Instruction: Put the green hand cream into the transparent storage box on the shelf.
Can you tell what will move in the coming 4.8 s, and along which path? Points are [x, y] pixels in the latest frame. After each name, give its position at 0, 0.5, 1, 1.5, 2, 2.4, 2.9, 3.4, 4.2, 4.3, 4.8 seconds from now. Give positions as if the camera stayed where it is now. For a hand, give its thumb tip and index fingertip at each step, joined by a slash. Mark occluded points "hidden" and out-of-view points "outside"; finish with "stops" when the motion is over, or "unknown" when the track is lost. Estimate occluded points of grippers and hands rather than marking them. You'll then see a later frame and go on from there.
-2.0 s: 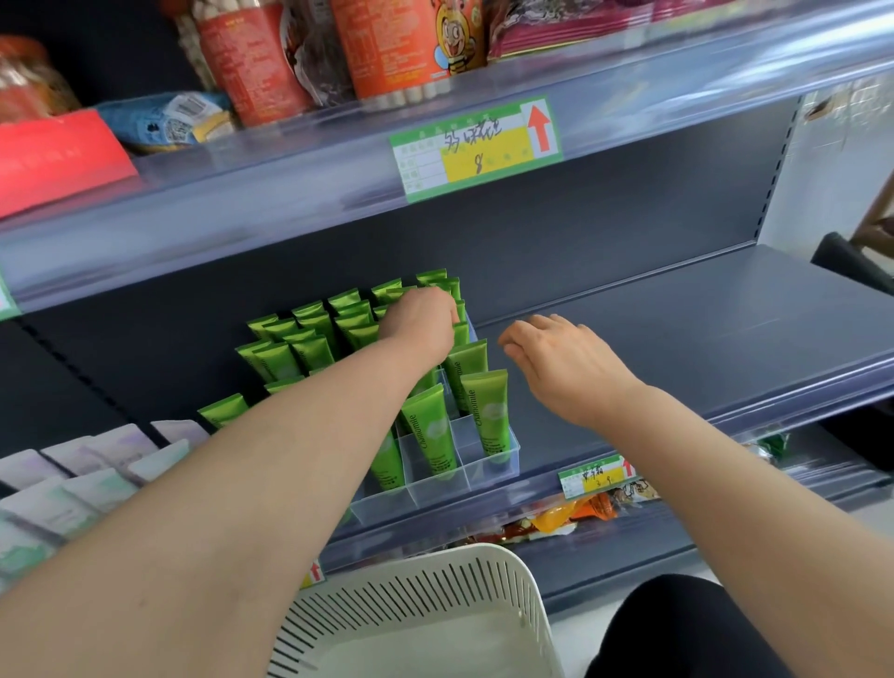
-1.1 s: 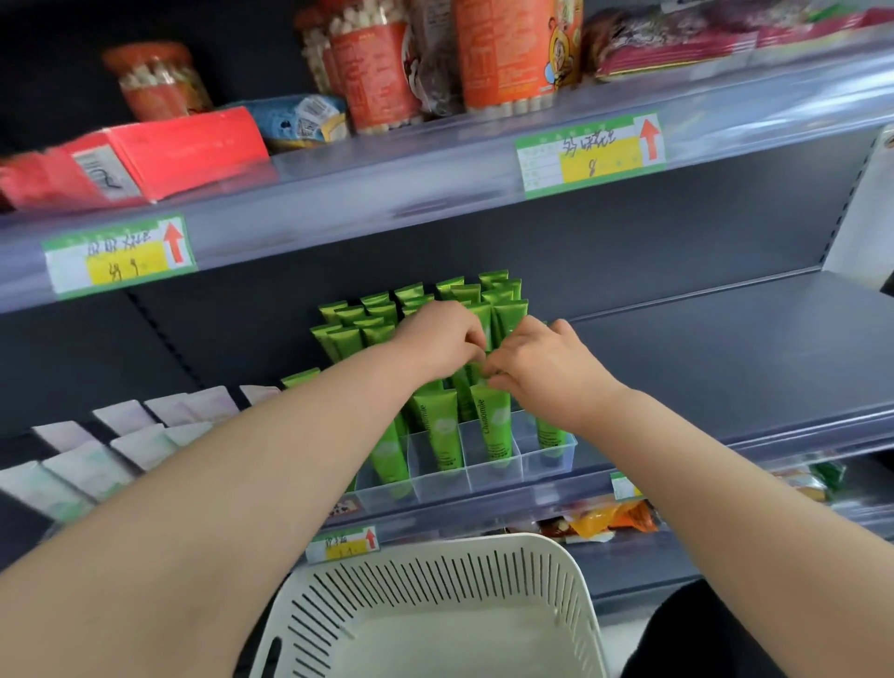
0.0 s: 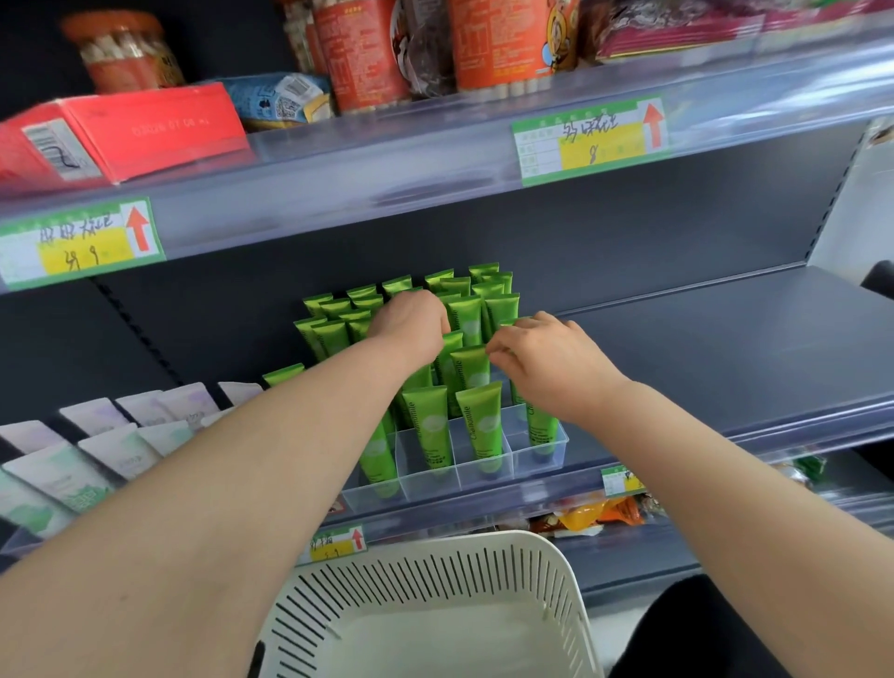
green hand cream tube: [430, 425] [430, 425] [427, 430] [429, 435] [425, 449] stops
left hand: [431, 333]/[445, 326] [459, 325]/[464, 318] [407, 355]/[409, 347] [411, 359]/[414, 355] [393, 330]/[390, 343] [394, 330]/[412, 326] [381, 328]/[394, 322] [348, 364]/[355, 361] [340, 344]/[348, 345] [331, 352]/[350, 343] [353, 339]/[363, 333]
right hand: [495, 346]/[490, 349] [501, 336]/[488, 337] [420, 386]/[421, 380] [416, 389]/[428, 393] [433, 355]/[436, 360] [452, 351]/[447, 357] [417, 353]/[410, 355] [360, 406]/[365, 410] [377, 371]/[381, 378] [383, 373]/[385, 378] [390, 364]/[390, 370]

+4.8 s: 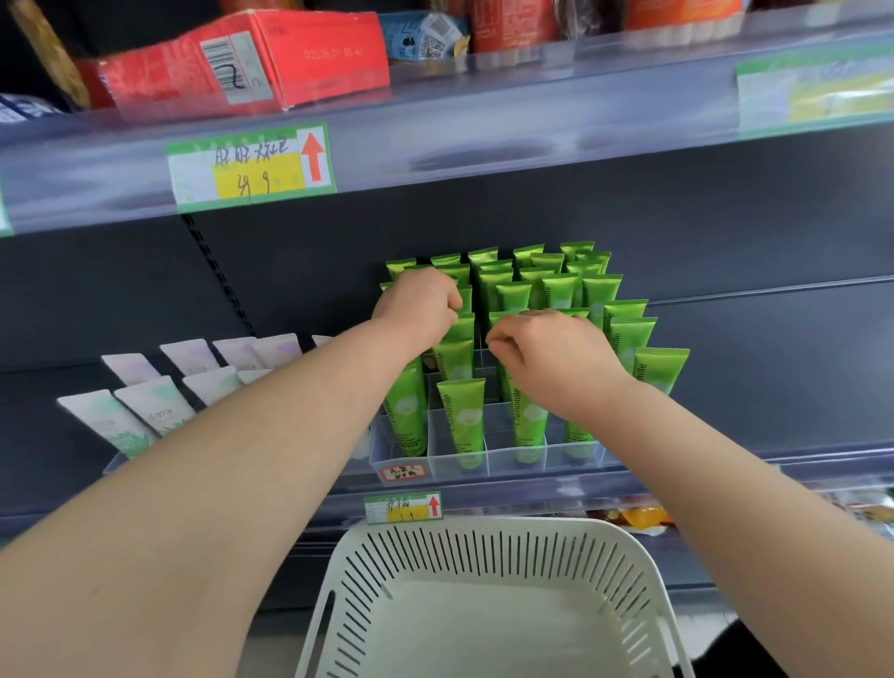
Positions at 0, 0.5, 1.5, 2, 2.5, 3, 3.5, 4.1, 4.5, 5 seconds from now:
green hand cream tube: [405, 410] [403, 412] [405, 421] [405, 421] [405, 421] [405, 421] [396, 427] [380, 443] [394, 412] [411, 403]
left hand: [449, 305]/[457, 301] [372, 316]/[386, 313] [404, 330]/[404, 339] [377, 320]/[392, 316] [398, 316]/[409, 310] [391, 333]/[402, 314] [365, 449]/[370, 402] [317, 430]/[306, 396] [343, 396]/[377, 371] [375, 380]/[404, 346]
right hand: [497, 333]/[492, 340] [399, 369]/[391, 364] [438, 350]/[435, 358] [446, 348]/[453, 358] [457, 340]/[460, 354] [485, 371]/[480, 363] [538, 493]/[537, 457] [496, 488]/[493, 457] [474, 483]/[472, 453] [493, 477]/[491, 448]

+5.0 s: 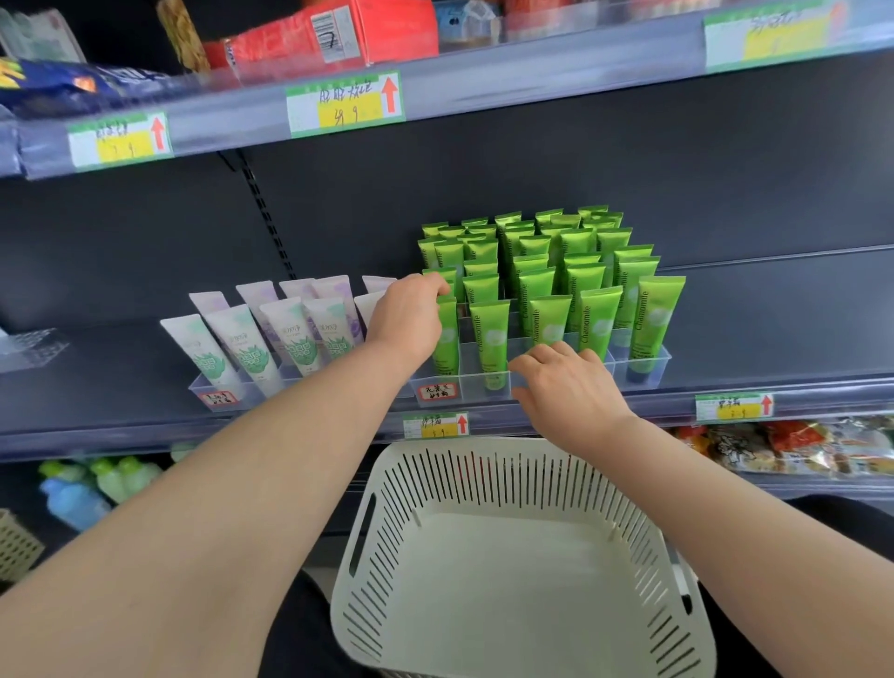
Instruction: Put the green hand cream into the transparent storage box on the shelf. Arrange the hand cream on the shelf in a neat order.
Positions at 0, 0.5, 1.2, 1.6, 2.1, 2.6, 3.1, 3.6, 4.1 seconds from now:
clear storage box of green tubes: [539, 366] [539, 366] [543, 367] [542, 367] [579, 364] [611, 360] [609, 359] [649, 357] [709, 350]
green hand cream tube: [444, 335] [442, 340] [678, 300] stops
left hand: [417, 305]/[441, 279] [417, 330]/[425, 300] [423, 417]/[427, 373] [441, 418]/[441, 367] [476, 425]/[488, 367] [503, 421]/[523, 365] [501, 415]/[521, 357] [545, 413]/[563, 353] [613, 397]/[627, 352]
right hand: [515, 381]/[513, 363] [535, 394]/[535, 367] [541, 404]/[553, 357] [543, 405]/[558, 358] [590, 404]/[602, 356] [627, 399]/[643, 353] [631, 406]/[648, 353] [673, 396]/[692, 351] [733, 379]/[764, 352]

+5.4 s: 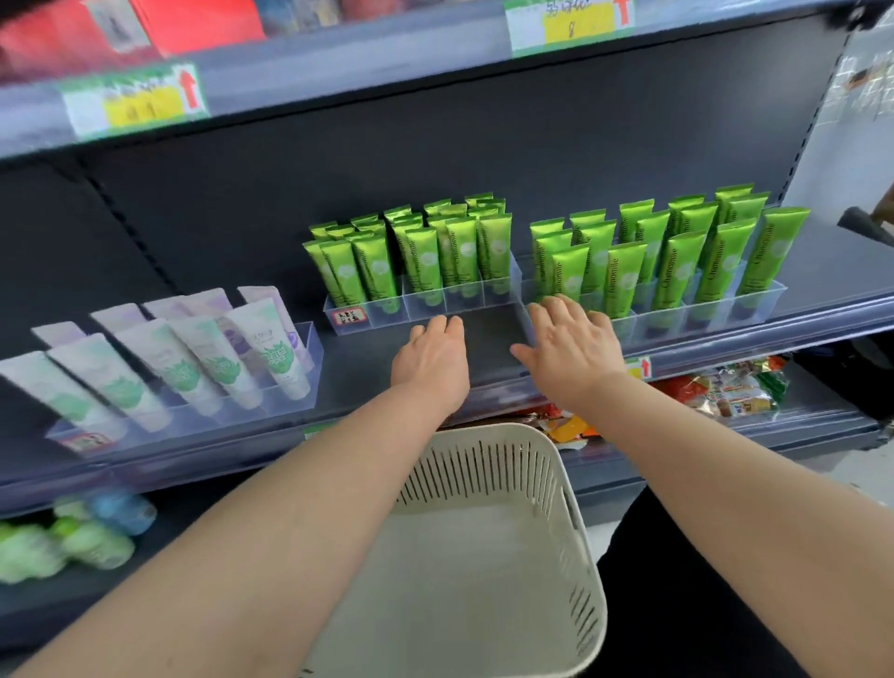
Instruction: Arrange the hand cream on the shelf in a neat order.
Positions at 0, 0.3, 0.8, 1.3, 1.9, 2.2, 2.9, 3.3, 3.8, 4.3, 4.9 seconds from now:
second clear storage box of green tubes: [422, 294] [422, 294] [419, 289] [421, 293] [414, 295] [414, 297] [414, 301] [413, 301] [415, 302] [408, 304] [406, 311]
left hand: [444, 367]/[453, 314] [379, 381]/[380, 325] [382, 337]/[390, 292] [380, 334]/[389, 287] [365, 336]/[378, 296] [367, 343]/[379, 302] [352, 368]/[362, 308] [334, 367]/[349, 308] [357, 340]/[370, 302] [350, 345]/[360, 300] [397, 346]/[359, 309]
right hand: [513, 340]/[533, 305] [447, 353]/[464, 313] [446, 316]/[462, 273] [446, 310]/[459, 277] [433, 313]/[445, 279] [434, 315]/[445, 284] [433, 329]/[442, 288] [418, 332]/[425, 290] [439, 322]/[454, 284] [425, 321]/[441, 290] [421, 327]/[439, 295]

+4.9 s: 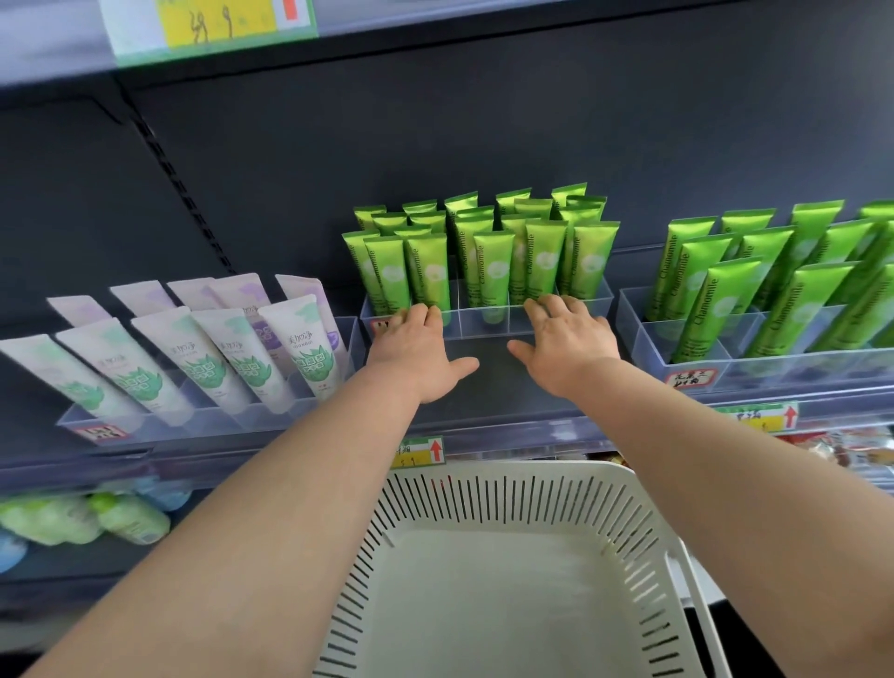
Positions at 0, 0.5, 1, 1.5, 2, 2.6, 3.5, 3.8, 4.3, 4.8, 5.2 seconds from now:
second clear storage box of green tubes: [486, 309] [498, 332] [499, 350] [501, 367] [499, 376] [504, 384] stops
left hand: [477, 355]/[433, 302] [487, 389]/[444, 327] [484, 419]/[443, 356] [478, 443]/[440, 380] [499, 399]/[473, 357] [613, 242]/[614, 234] [609, 225]/[623, 238] [589, 218]/[602, 214] [599, 217]/[614, 220] [582, 210]/[604, 205] [548, 240]/[557, 238]
right hand: [509, 335]/[530, 295] [527, 361]/[547, 325] [531, 386]/[550, 351] [533, 409]/[553, 372] [564, 403]/[571, 356] [659, 283]/[650, 255] [705, 233]/[671, 233] [666, 214]/[642, 219] [656, 222]/[628, 228] [665, 215]/[629, 220] [579, 271]/[571, 271]

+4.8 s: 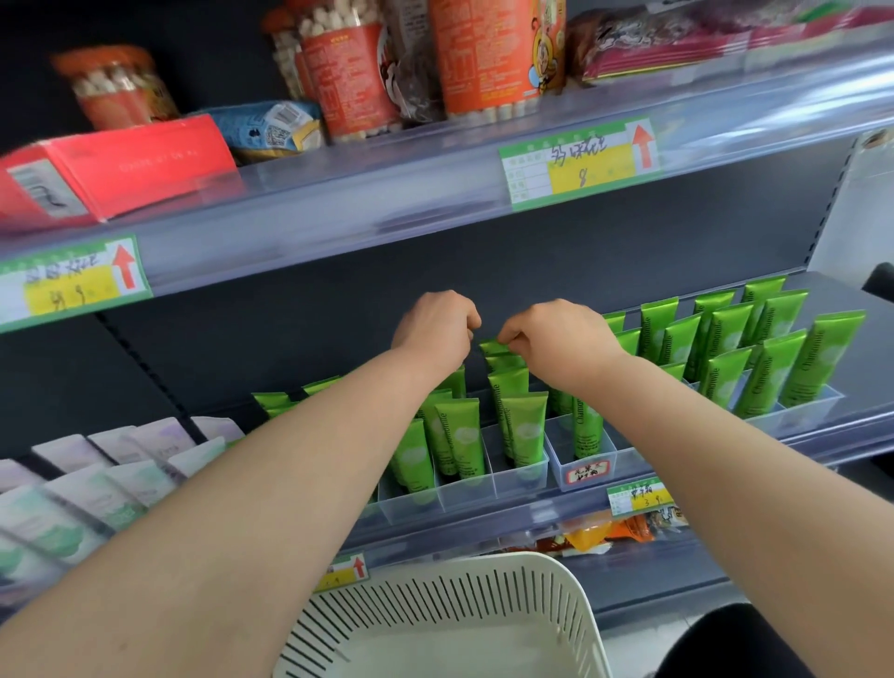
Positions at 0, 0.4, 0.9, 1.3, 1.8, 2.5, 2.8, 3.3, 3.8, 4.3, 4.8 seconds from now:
left hand: [458, 329]/[478, 321] [428, 361]/[435, 359] [436, 388]/[434, 385] [443, 381]/[450, 377] [418, 347]/[430, 349] [433, 344]/[445, 345] [457, 357]/[453, 357] [445, 356]/[453, 361] [386, 377]/[394, 374] [364, 406]/[373, 401] [383, 390]/[388, 394]
right hand: [521, 331]/[496, 335] [450, 391]/[448, 389] [452, 394]/[449, 401] [491, 364]/[479, 368] [475, 360]/[464, 348] [485, 359]/[472, 353] [485, 364]/[472, 356] [492, 363]/[469, 353] [406, 404]/[396, 392] [394, 422]/[401, 429] [431, 405]/[429, 390]

